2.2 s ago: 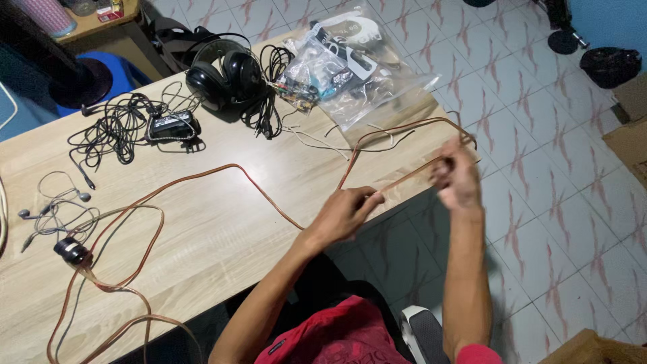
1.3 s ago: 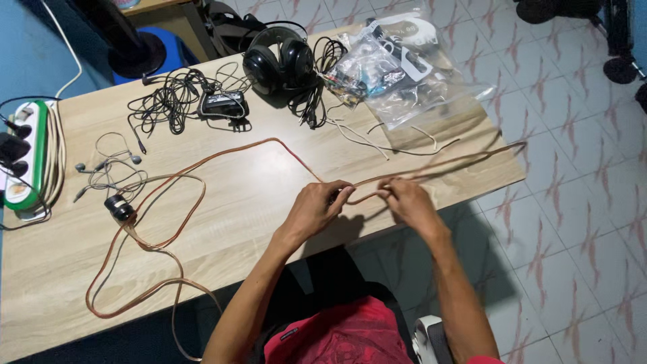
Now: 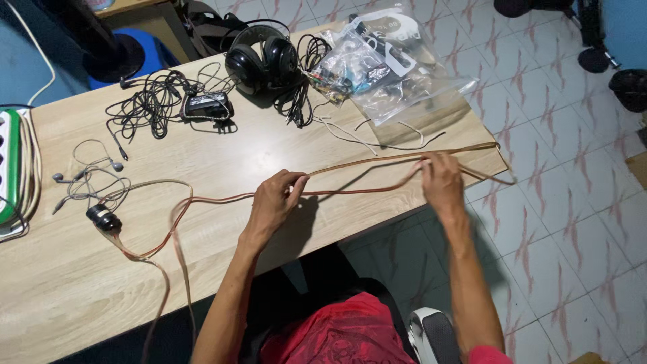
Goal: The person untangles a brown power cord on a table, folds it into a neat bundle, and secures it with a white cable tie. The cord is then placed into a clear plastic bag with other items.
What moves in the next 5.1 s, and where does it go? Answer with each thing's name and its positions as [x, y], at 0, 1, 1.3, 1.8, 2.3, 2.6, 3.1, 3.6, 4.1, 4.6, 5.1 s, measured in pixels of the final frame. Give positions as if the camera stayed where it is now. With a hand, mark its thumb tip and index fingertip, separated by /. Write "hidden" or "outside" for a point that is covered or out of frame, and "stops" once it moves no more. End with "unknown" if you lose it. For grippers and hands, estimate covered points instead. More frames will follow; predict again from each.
brown power cord with white plug and black socket: [308, 184] [298, 177] [298, 174] [292, 180] [300, 181] [309, 177] [316, 185] [287, 191] [306, 188] [308, 186] [282, 183]
left hand: [305, 180]/[304, 178] [286, 184]/[285, 182] [279, 183]/[278, 181] [280, 187]/[279, 184] [273, 189]/[273, 185] [269, 190]/[267, 183] [248, 203]/[241, 187] [192, 236]/[183, 215] [230, 215]/[224, 193] [208, 194]/[211, 198] [146, 196]/[152, 193]
right hand: [423, 165]/[423, 159] [380, 176]/[381, 171] [439, 165]/[439, 151] [302, 266]/[293, 251] [354, 186]/[356, 181] [400, 167]/[398, 159] [258, 196]/[254, 189] [263, 186]/[260, 188] [250, 198]/[242, 197] [246, 215]/[242, 200] [274, 193]/[277, 189]

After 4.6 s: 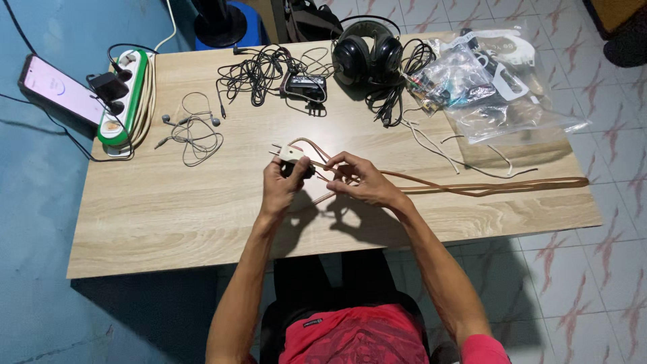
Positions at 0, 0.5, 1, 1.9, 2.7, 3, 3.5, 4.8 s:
brown power cord with white plug and black socket: [396, 177] [372, 167] [397, 159] [392, 178] [416, 175] [422, 175] [423, 177] [434, 172]
left hand: [304, 159]/[304, 163] [258, 145]/[260, 144] [229, 147]/[234, 154] [253, 164]/[230, 172] [322, 174]/[323, 167] [318, 169]/[318, 162] [360, 188]/[365, 160] [522, 238]/[510, 255]
right hand: [330, 187]/[328, 173] [358, 174]/[360, 172] [429, 164]/[428, 160] [503, 173]/[513, 165] [514, 185]/[522, 181] [579, 189]/[589, 186] [589, 199]/[570, 221] [612, 205]/[598, 202]

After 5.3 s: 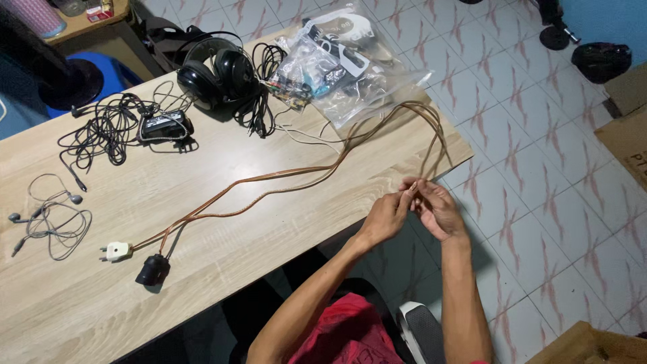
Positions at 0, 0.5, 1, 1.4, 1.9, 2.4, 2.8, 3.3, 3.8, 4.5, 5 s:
brown power cord with white plug and black socket: [323, 171] [334, 169] [337, 165] [336, 166] [335, 168] [317, 190] [303, 200] [296, 203] [292, 207] [292, 201] [293, 201]
left hand: [409, 191]/[408, 207] [404, 211]/[401, 228] [405, 186]/[405, 199] [382, 210]/[379, 227] [353, 200]/[354, 214] [223, 245]/[225, 236] [181, 251]/[187, 248] [180, 250]/[185, 245] [165, 272]/[127, 255] [156, 273]/[140, 257] [163, 260]/[159, 248]
right hand: [423, 180]/[406, 179] [495, 136]/[484, 133] [424, 167]/[406, 170] [475, 135]/[462, 135] [393, 156]/[380, 163] [377, 161]/[363, 163] [356, 173]/[341, 195] [211, 256]/[200, 217] [198, 244]/[185, 229] [180, 247]/[169, 239] [169, 254]/[170, 246]

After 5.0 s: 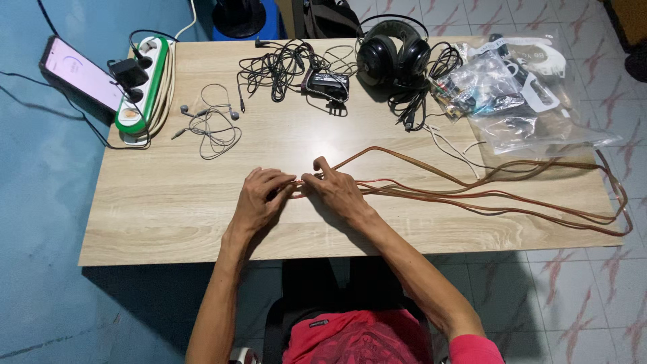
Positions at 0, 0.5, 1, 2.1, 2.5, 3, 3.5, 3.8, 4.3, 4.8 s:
brown power cord with white plug and black socket: [430, 193] [425, 194] [419, 205] [409, 202] [423, 198] [422, 197] [418, 182] [389, 186] [366, 194] [350, 192]
left hand: [293, 191]/[294, 179] [264, 184]/[267, 175] [264, 184]/[270, 175] [346, 197]/[329, 203] [344, 190]/[325, 202] [341, 184]/[326, 196] [346, 189]/[335, 186] [374, 231]/[372, 196] [320, 212]/[315, 209] [261, 198]/[256, 193]
right hand: [302, 189]/[304, 182] [330, 215]/[342, 183] [352, 202]/[359, 195] [411, 204]/[424, 202] [495, 189]/[504, 208] [559, 215]/[561, 225] [531, 186]/[534, 217] [502, 188]/[496, 219] [470, 182]/[462, 212] [464, 179]/[458, 205]

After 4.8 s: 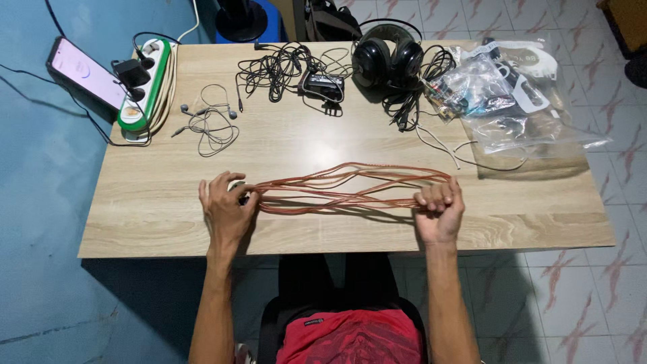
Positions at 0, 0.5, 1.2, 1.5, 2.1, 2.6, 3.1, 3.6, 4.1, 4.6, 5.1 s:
brown power cord with white plug and black socket: [344, 189] [351, 193] [366, 187] [362, 193] [349, 194] [378, 191] [404, 192] [407, 184] [397, 184] [399, 198] [381, 208]
left hand: [258, 194]/[252, 190] [259, 194]/[260, 185] [269, 197]/[269, 191] [270, 197]/[270, 188] [393, 221]/[387, 168] [371, 200]/[362, 198] [339, 201]/[326, 199] [338, 200]/[328, 197] [341, 199]/[330, 198] [339, 206]/[328, 202] [334, 206]/[329, 198]
right hand: [455, 177]/[450, 202] [456, 177]/[453, 188] [496, 173]/[478, 181] [495, 162]/[475, 170] [487, 170]/[465, 177] [505, 174]/[483, 179] [548, 182]/[525, 183] [511, 173]/[492, 154] [391, 181]/[393, 158] [467, 174]/[448, 195] [415, 173]/[404, 191]

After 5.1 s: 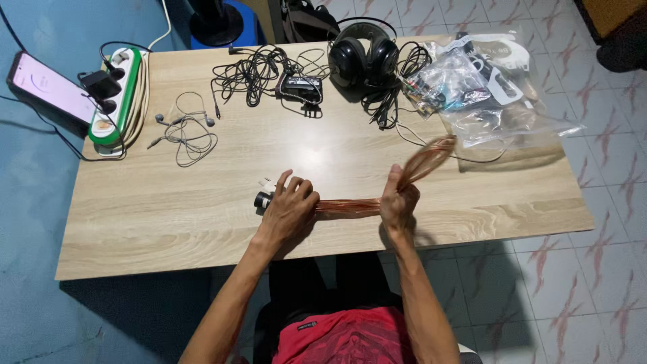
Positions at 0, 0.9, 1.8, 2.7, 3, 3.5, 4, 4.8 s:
brown power cord with white plug and black socket: [364, 207] [316, 205] [330, 203] [334, 194] [334, 191] [336, 190] [318, 165] [315, 159]
white cable tie: [417, 136] [417, 136] [417, 136] [417, 136] [417, 136] [417, 136] [412, 135] [424, 93]
left hand: [317, 209]/[311, 201] [299, 247]/[289, 171] [308, 211]/[315, 191] [304, 200]/[311, 193] [314, 208]/[325, 191] [315, 206]/[312, 206] [317, 177]/[305, 194] [299, 157]/[298, 192]
right hand: [395, 170]/[386, 189] [341, 187]/[351, 192] [348, 226]/[350, 192] [357, 185]/[371, 191] [359, 174]/[372, 182] [357, 184]/[367, 180] [395, 139]/[404, 131] [428, 110]/[433, 93]

